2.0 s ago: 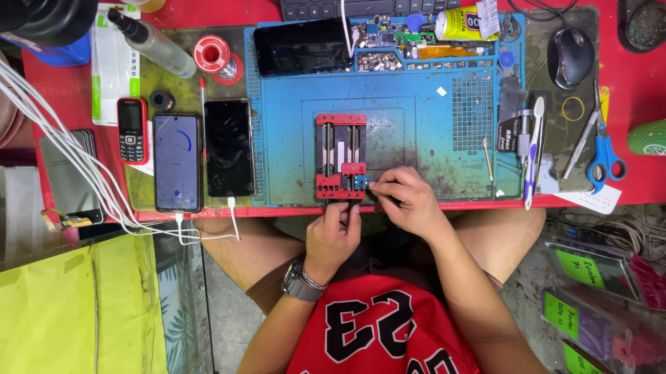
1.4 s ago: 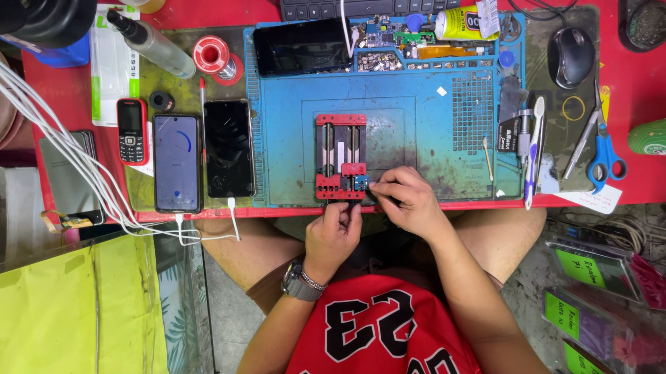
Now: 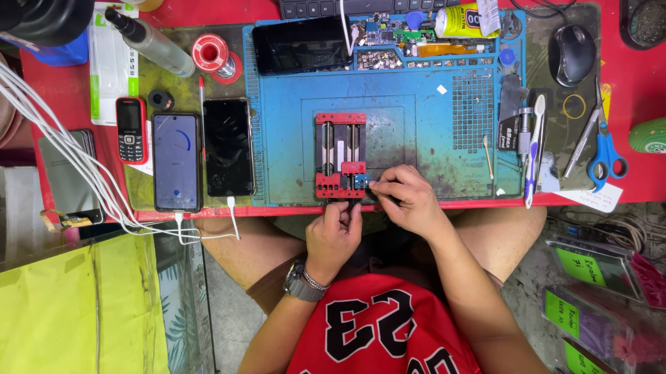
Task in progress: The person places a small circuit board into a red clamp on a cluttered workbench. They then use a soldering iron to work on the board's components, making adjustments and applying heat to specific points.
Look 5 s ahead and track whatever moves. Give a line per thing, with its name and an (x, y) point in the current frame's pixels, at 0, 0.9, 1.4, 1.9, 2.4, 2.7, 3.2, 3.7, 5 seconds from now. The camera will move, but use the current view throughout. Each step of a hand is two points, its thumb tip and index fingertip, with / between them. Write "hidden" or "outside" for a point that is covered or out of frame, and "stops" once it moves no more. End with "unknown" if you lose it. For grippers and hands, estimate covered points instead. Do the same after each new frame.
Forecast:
red circuit board clamp: (340, 156) (339, 155) (340, 155) (339, 160) (336, 163) (337, 163) (337, 169) stops
small blue circuit board: (362, 181) (361, 181) (362, 182) (360, 187) (356, 193) stops
left hand: (358, 208)/(348, 206) (358, 207)/(350, 208) (358, 205)/(350, 208) (354, 210)/(346, 211) (334, 212)/(343, 218) (344, 212)/(349, 218) (343, 217)/(349, 222) (345, 217)/(351, 229) (347, 216)/(362, 221)
right hand: (375, 187)/(371, 191) (374, 187)/(370, 191) (373, 187)/(371, 191) (372, 195)/(370, 193) (370, 200)/(372, 192) (422, 166)/(420, 165) (550, 55)/(581, 21) (553, 58)/(573, 25) (551, 57)/(578, 21)

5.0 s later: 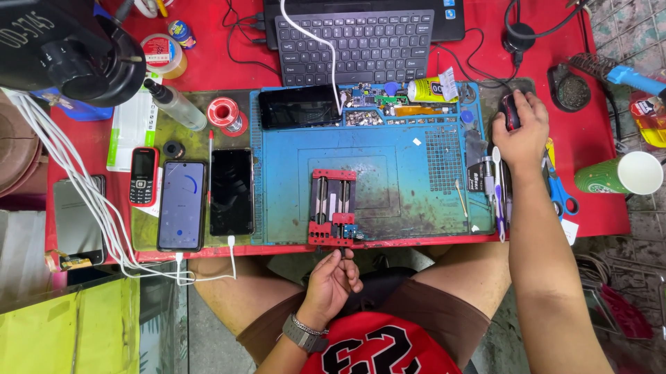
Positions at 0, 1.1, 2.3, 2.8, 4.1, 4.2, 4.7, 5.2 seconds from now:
right hand: (502, 116)/(517, 90) (503, 119)/(523, 89) (502, 117)/(516, 101) (345, 228)/(337, 208) (345, 233)/(335, 215) stops

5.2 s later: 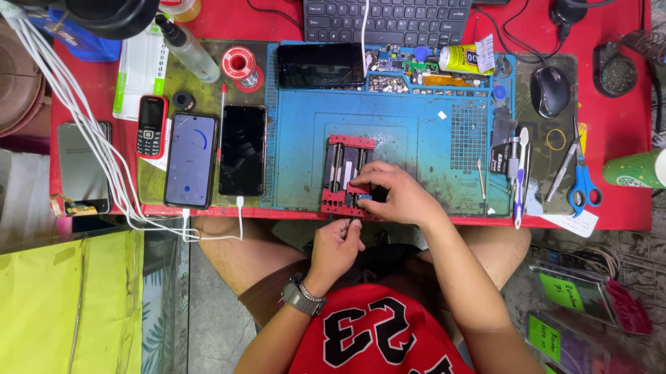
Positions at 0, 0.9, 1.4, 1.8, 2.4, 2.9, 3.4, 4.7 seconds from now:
left hand: (357, 224)/(363, 234) (358, 222)/(361, 239) (359, 220)/(348, 244) (361, 230)/(350, 232) (363, 220)/(364, 206) (363, 219)/(364, 205) (364, 220)/(362, 207) (356, 220)/(366, 226)
right hand: (361, 202)/(352, 184) (361, 202)/(352, 179) (361, 202)/(352, 178) (384, 193)/(377, 184) (374, 208)/(373, 210) (375, 207)/(374, 209) (375, 207)/(375, 211) (373, 213)/(363, 209)

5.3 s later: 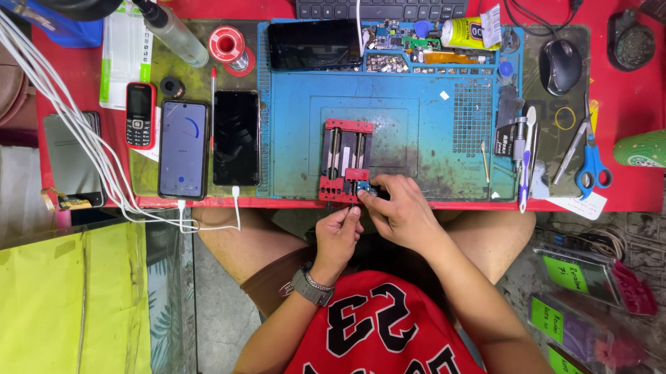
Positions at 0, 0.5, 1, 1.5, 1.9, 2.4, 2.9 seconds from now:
red circuit board clamp: (346, 161) (349, 156) (346, 157) (350, 149) (353, 147) (363, 135) (357, 145)
small blue circuit board: (365, 188) (369, 180) (371, 180) (372, 173) stops
left hand: (357, 206)/(363, 226) (363, 200)/(374, 209) (358, 195)/(325, 171) (372, 190)/(337, 158) (373, 190)/(338, 159) (381, 182)/(344, 149) (376, 187)/(340, 161)
right hand: (369, 203)/(361, 198) (376, 195)/(374, 179) (382, 189)/(383, 179) (383, 185)/(384, 175) (410, 194)/(408, 190) (428, 225)/(440, 238) (535, 145)/(547, 132)

